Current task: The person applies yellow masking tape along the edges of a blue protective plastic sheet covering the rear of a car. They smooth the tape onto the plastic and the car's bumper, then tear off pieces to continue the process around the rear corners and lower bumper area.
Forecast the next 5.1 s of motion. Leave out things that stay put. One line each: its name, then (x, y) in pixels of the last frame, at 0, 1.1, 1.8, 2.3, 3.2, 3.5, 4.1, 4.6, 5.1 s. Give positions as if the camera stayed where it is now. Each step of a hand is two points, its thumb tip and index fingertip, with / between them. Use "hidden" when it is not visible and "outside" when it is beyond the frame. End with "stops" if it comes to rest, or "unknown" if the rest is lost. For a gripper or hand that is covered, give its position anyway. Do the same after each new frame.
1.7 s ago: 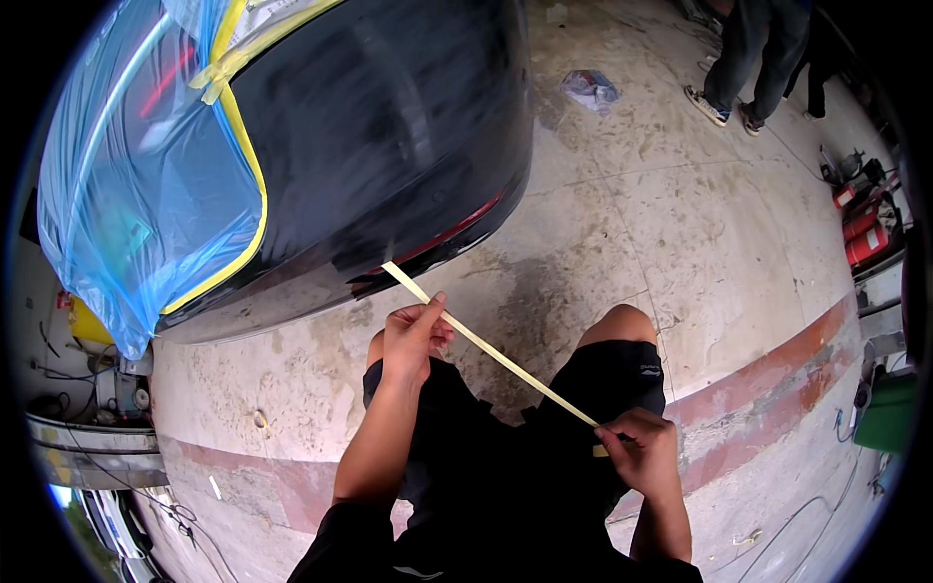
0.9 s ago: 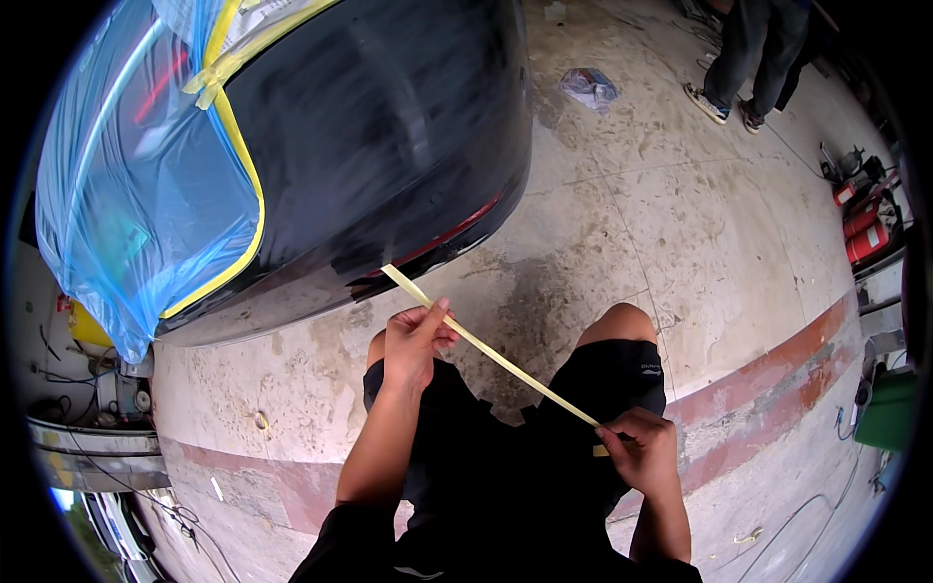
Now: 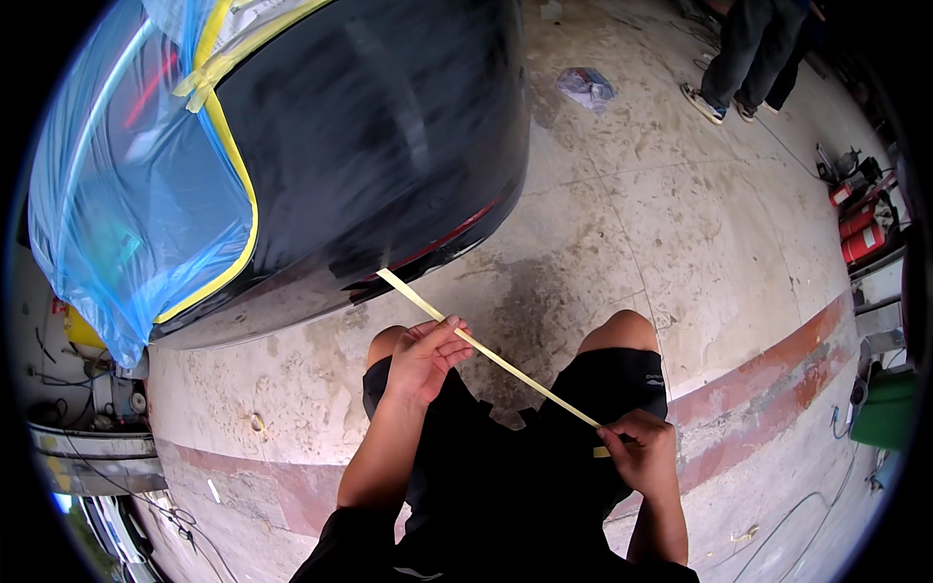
left hand: (450, 318)/(460, 322) (458, 327)/(471, 329) (476, 336)/(483, 335) (479, 338)/(491, 337) (417, 282)/(419, 294) (413, 276)/(415, 290) (404, 274)/(405, 292) (409, 280)/(419, 290) (411, 282)/(420, 289)

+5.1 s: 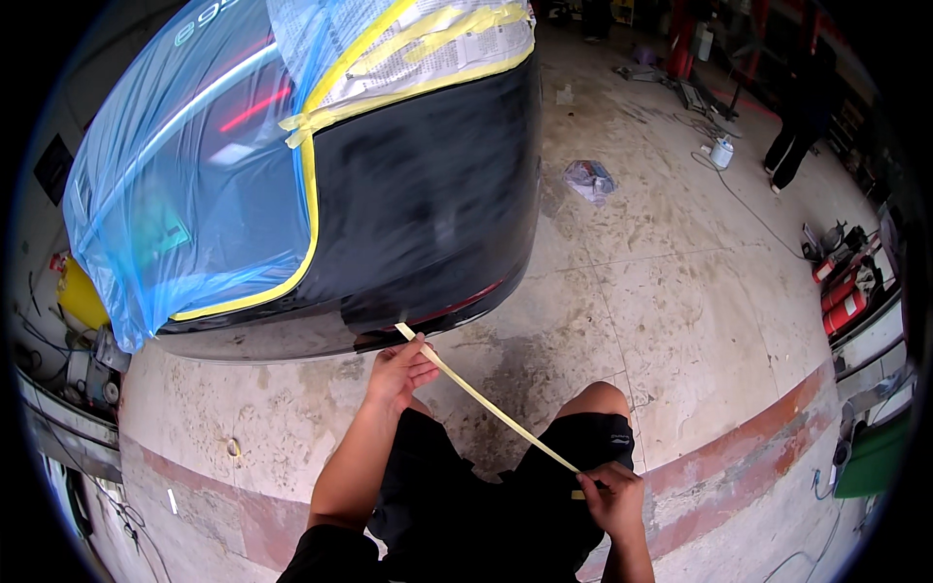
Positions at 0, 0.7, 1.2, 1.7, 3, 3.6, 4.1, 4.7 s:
roll of yellow masking tape: (580, 494) (582, 495) (600, 514) (625, 529) hidden hidden (783, 106) (688, 118)
left hand: (421, 338)/(427, 345) (423, 338)/(430, 348) (410, 337)/(422, 339) (463, 320)/(475, 314) outside (597, 20)/(592, 26) (564, 10)/(562, 16) (490, 39)/(489, 40)
right hand: (582, 477)/(588, 478) (582, 477)/(589, 478) (597, 493)/(603, 494) (633, 507)/(634, 506) unknown

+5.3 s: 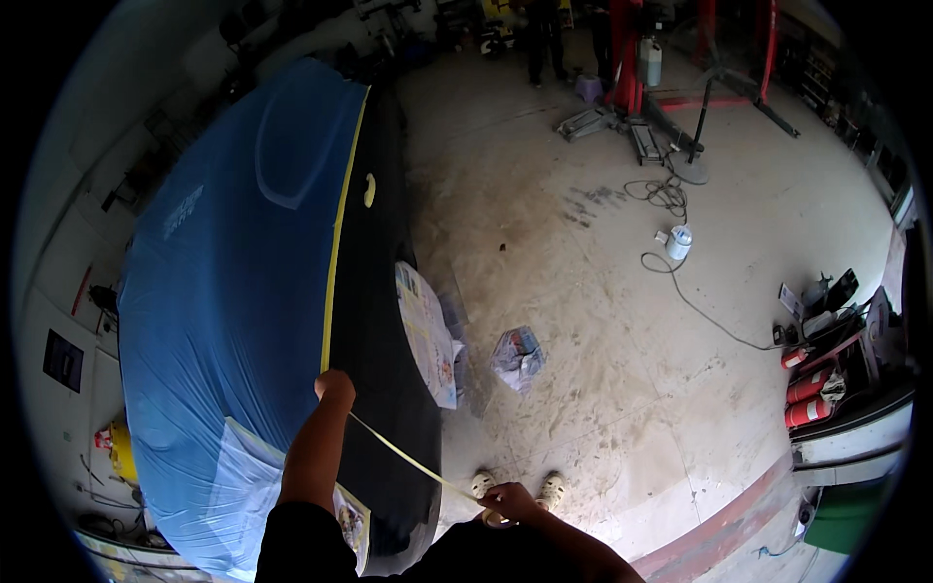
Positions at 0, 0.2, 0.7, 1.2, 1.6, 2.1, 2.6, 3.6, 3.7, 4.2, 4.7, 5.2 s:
roll of yellow masking tape: (499, 517) (494, 517) (507, 507) (521, 512) (518, 512) (520, 513) (522, 511) stops
left hand: (347, 402)/(336, 390) (344, 398)/(335, 389) (369, 395)/(362, 394) (407, 433)/(424, 433) (411, 419)/(417, 420) (390, 419)/(400, 422) (392, 413)/(400, 414) (394, 414)/(402, 415) (394, 415)/(401, 414) (400, 419)/(403, 416) (378, 404)/(387, 403) (395, 412)/(402, 412)
right hand: (478, 503)/(483, 501) (476, 502)/(481, 500) (489, 491)/(494, 488) (505, 490)/(513, 488) (511, 491)/(517, 488) (517, 493)/(520, 490) (516, 491)/(520, 488) (516, 488)/(523, 486) stops

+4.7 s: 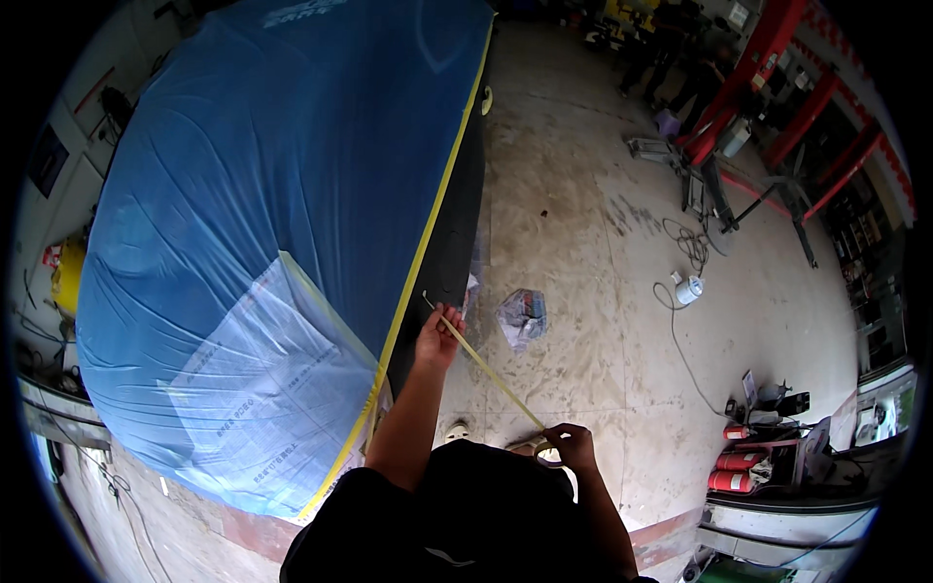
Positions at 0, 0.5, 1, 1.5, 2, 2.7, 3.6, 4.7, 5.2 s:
roll of yellow masking tape: (550, 455) (551, 454) (550, 455) (549, 455) (549, 455) (553, 456) (602, 479) (663, 435) (681, 497)
left hand: (435, 304)/(445, 307) (449, 320)/(454, 322) (438, 305)/(446, 308) (435, 302)/(441, 307) (433, 302)/(441, 307) (441, 310)/(447, 310) (490, 290)/(496, 294) (633, 432)/(632, 428) (597, 482)/(596, 484)
right hand: (546, 432)/(548, 432) (548, 431)/(550, 431) (547, 431)/(549, 431) (546, 432)/(549, 432) (547, 432)/(549, 433) (550, 434)/(552, 434) (598, 461)/(598, 461) (655, 429)/(653, 430) (667, 488)/(667, 484)

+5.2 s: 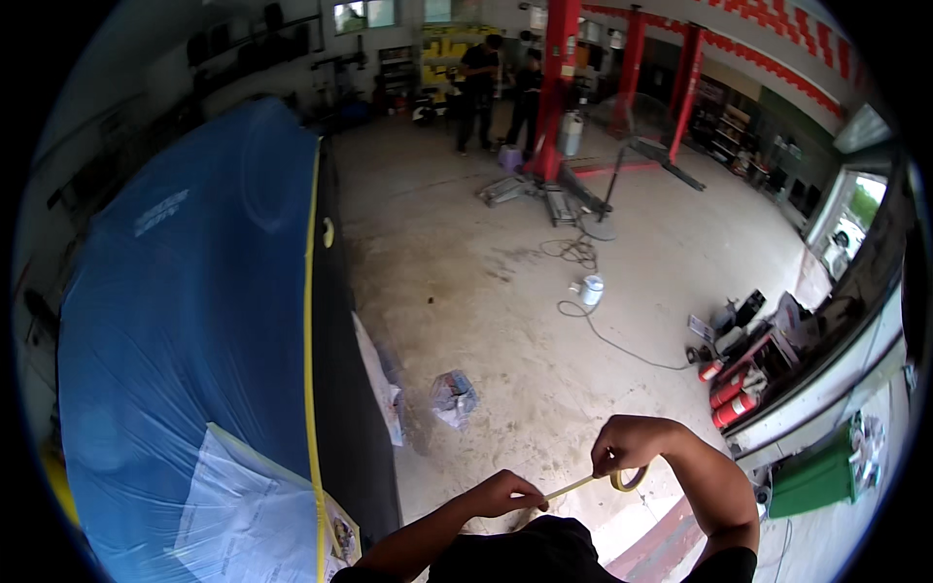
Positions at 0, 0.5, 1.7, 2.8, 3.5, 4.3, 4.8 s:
roll of yellow masking tape: (628, 474) (697, 493) outside outside outside outside outside
left hand: (540, 503)/(545, 505) (549, 570)/(552, 570) outside outside outside outside outside
right hand: (601, 476)/(602, 473) (678, 499)/(677, 493) outside outside outside outside outside

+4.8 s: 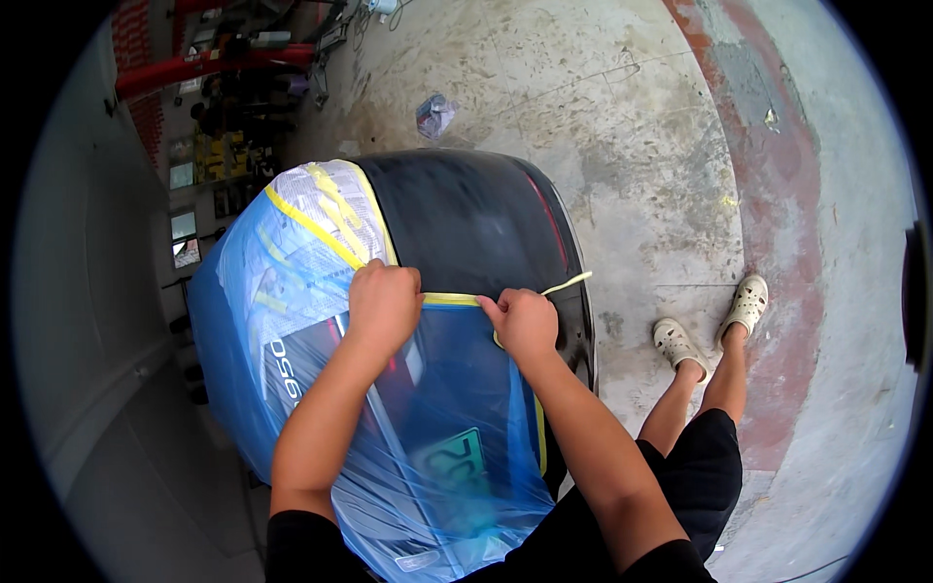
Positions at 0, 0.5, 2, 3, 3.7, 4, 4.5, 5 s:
roll of yellow masking tape: (503, 337) (511, 334) (528, 340) (527, 340) (529, 339) (529, 339) (516, 339) (516, 358)
left hand: (416, 295)/(410, 293) (415, 297)/(408, 299) (417, 301)/(400, 295) (408, 294)/(397, 292) (415, 295)/(406, 285) (416, 299)/(406, 290) (461, 294)/(461, 286) (464, 299)/(462, 284)
right hand: (483, 303)/(505, 312) (476, 304)/(498, 316) (472, 304)/(487, 319) (473, 305)/(485, 321) (472, 304)/(485, 321) (473, 304)/(487, 321) (486, 310)/(499, 321) (498, 330)/(509, 335)

